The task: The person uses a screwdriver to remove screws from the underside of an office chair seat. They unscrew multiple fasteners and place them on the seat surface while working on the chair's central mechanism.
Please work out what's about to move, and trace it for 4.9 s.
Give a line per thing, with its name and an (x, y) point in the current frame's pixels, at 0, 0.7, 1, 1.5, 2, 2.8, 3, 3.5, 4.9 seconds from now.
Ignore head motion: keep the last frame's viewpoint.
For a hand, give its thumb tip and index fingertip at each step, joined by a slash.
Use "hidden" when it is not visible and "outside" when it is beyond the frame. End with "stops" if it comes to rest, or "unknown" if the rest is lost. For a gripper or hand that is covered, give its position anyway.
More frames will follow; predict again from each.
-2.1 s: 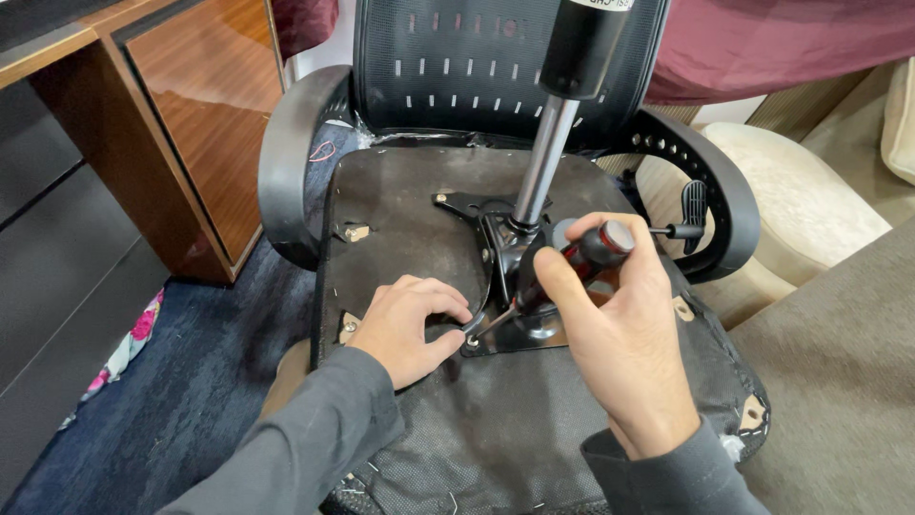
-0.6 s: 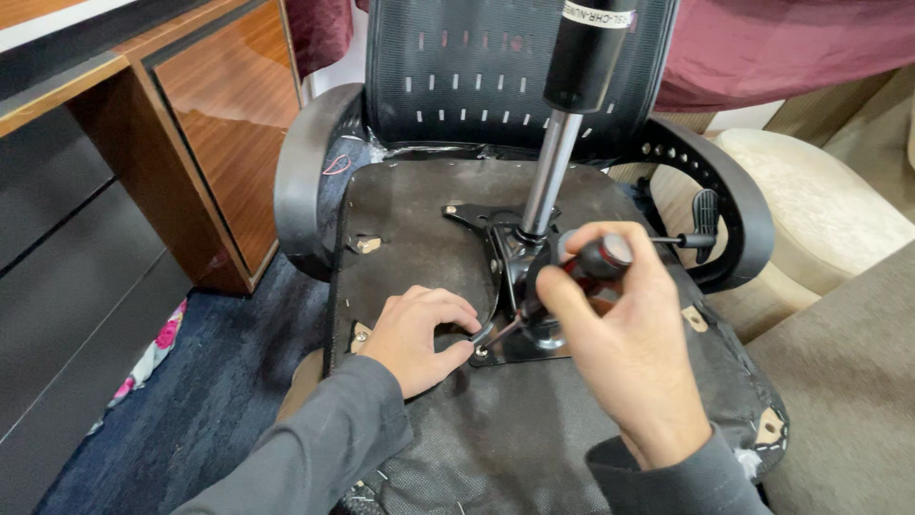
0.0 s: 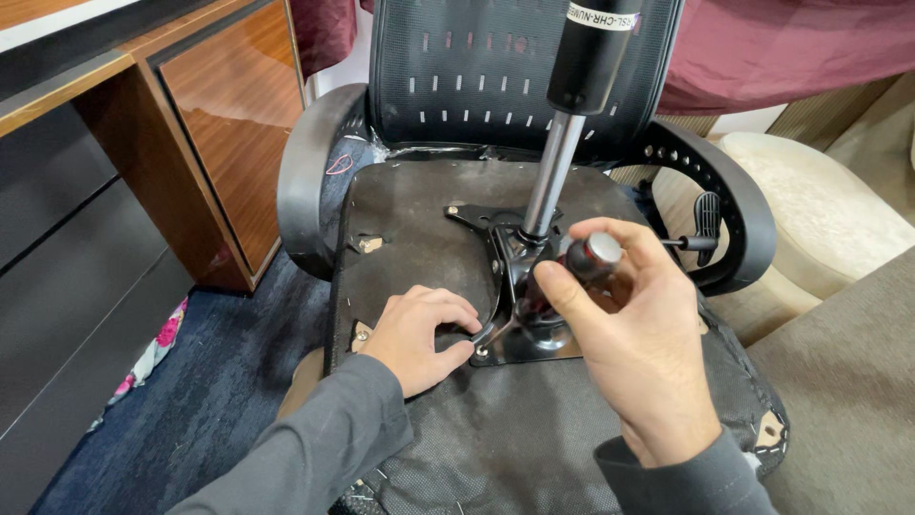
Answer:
right hand: (543, 272)/(567, 235) (545, 278)/(570, 254) (552, 266)/(579, 249) (549, 278)/(573, 242) (561, 291)/(577, 245) (548, 274)/(570, 253) (559, 294)/(577, 249) (545, 280)/(562, 262) (563, 281)/(583, 256)

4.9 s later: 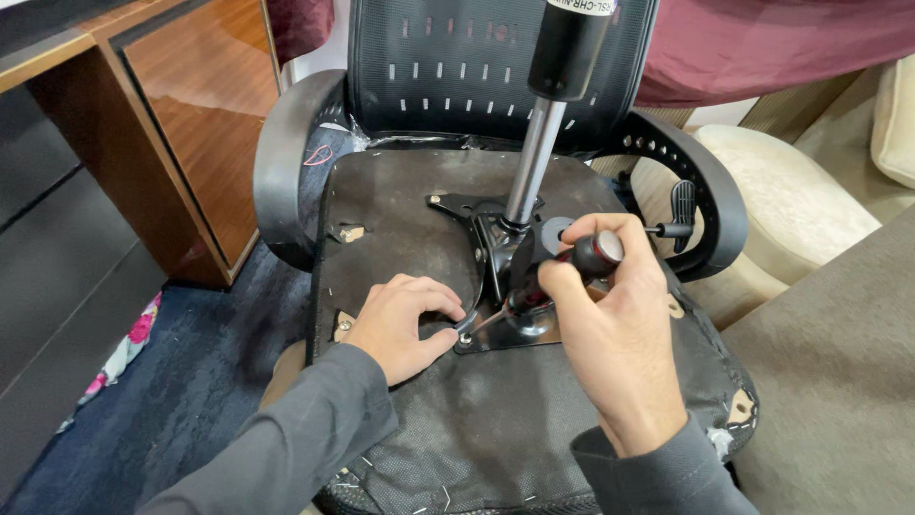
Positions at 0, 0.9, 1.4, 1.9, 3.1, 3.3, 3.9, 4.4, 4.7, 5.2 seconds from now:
right hand: (550, 267)/(570, 243) (539, 262)/(568, 222) (542, 272)/(558, 238) (539, 257)/(557, 241) (534, 260)/(551, 237) (555, 261)/(570, 241) (537, 271)/(558, 232) (542, 268)/(562, 243) (558, 274)/(572, 239) (538, 251)/(562, 242)

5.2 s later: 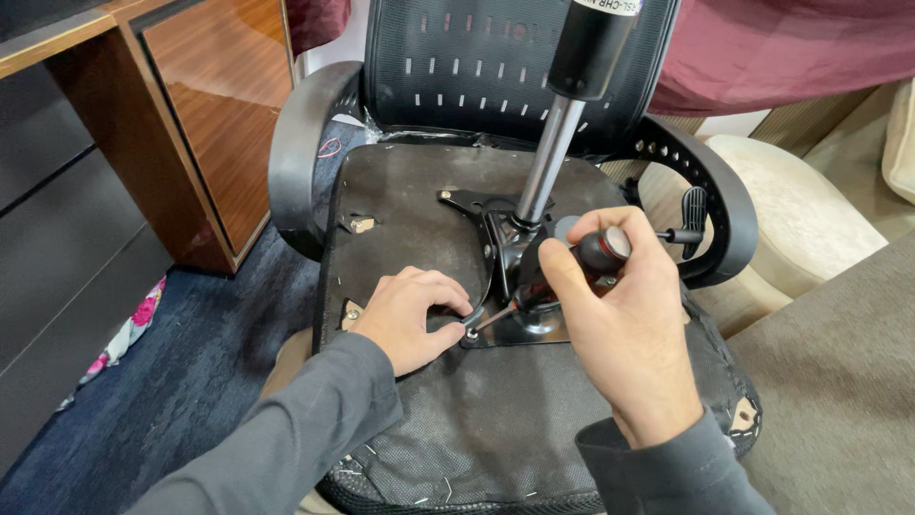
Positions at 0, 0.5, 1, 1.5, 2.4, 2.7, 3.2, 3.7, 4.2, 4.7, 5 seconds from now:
right hand: (551, 249)/(575, 241) (546, 265)/(571, 230) (558, 276)/(585, 222) (536, 259)/(556, 242) (531, 288)/(551, 250) (511, 292)/(531, 272) (523, 278)/(537, 255) (512, 293)/(551, 279) (524, 284)/(540, 268) (535, 289)/(561, 262) (525, 277)/(551, 272)

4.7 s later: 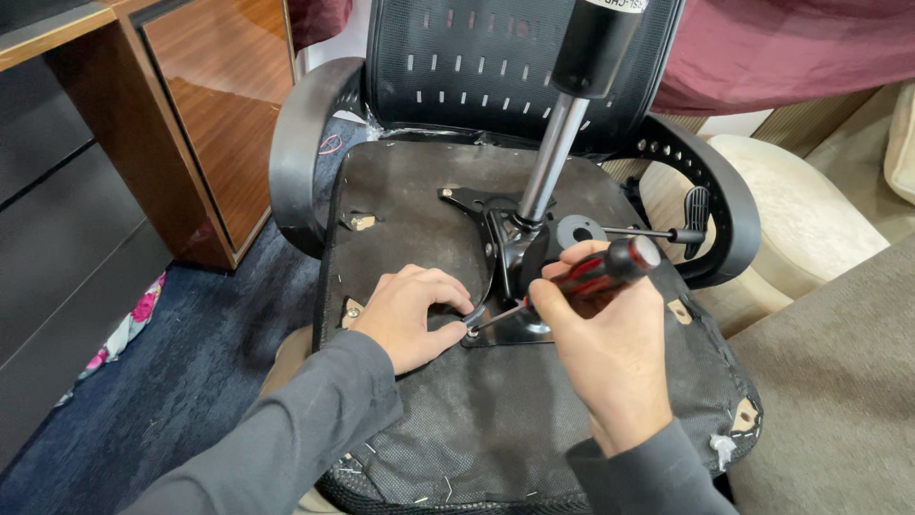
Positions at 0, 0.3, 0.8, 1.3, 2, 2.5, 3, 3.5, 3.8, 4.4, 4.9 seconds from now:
red and black screwdriver: (575, 282) (560, 274) (563, 269) (565, 275) (560, 268) (563, 266) (555, 282) (560, 268) (564, 279) (577, 277) (581, 284)
right hand: (537, 288)/(564, 262) (528, 276)/(554, 271) (544, 280)/(556, 246) (535, 283)/(551, 256) (535, 285)/(551, 249) (549, 283)/(559, 242) (514, 290)/(515, 282) (534, 279)/(552, 253) (529, 279)/(539, 270) (558, 288)/(572, 261) (559, 295)/(586, 265)

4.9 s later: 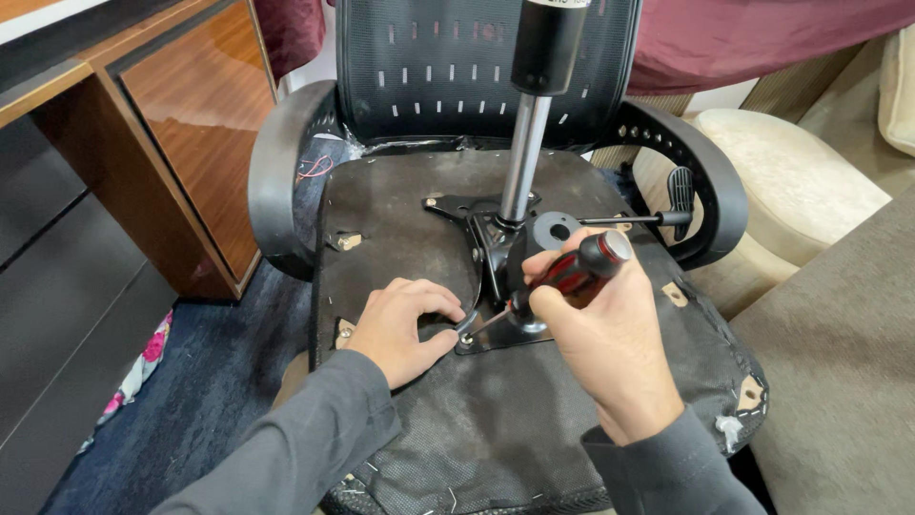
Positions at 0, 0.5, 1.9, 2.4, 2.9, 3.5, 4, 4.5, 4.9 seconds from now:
red and black screwdriver: (558, 279) (546, 278) (542, 273) (537, 285) (532, 267) stops
left hand: (453, 338)/(454, 322) (451, 337)/(453, 323) (448, 338)/(450, 324) (428, 322)/(452, 319) (432, 324)/(449, 320) (440, 325)/(449, 317) stops
right hand: (537, 292)/(560, 260) (510, 280)/(519, 271) (512, 274)/(523, 266) (496, 303)/(509, 281) (510, 288)/(521, 253) (504, 281)/(510, 271) (508, 272)/(521, 261) (518, 291)/(541, 246) (508, 285)/(527, 247)

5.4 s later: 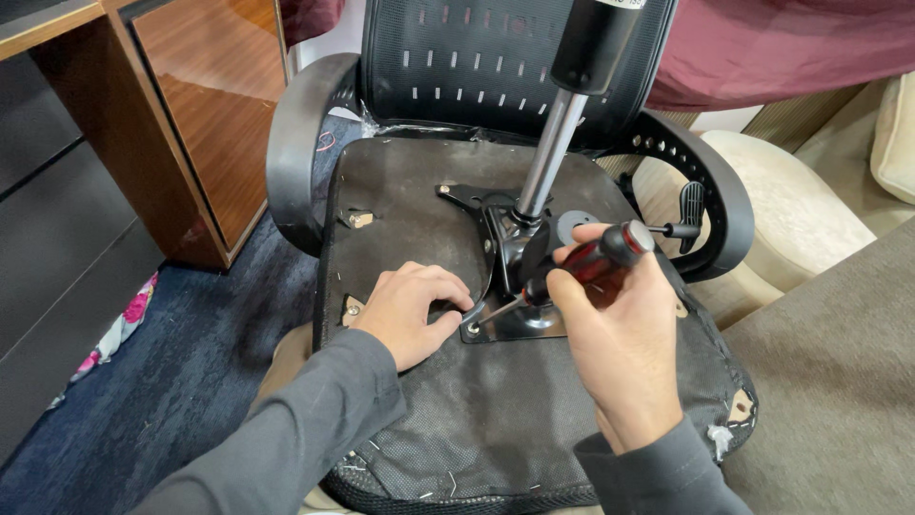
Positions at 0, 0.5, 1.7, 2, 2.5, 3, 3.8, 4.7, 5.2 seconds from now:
red and black screwdriver: (572, 270) (570, 266) (570, 269) (575, 266) (623, 271) (521, 339) (515, 346) stops
left hand: (456, 318)/(462, 308) (454, 320)/(461, 310) (457, 320)/(462, 310) (459, 321)/(473, 303) (472, 330)/(468, 323) stops
right hand: (555, 277)/(576, 243) (546, 267)/(570, 236) (538, 269)/(553, 247) (555, 278)/(577, 234) (600, 275)/(613, 234) (510, 362)/(503, 334) (498, 370)/(512, 322) (496, 373)/(500, 318) (497, 372)/(486, 315)

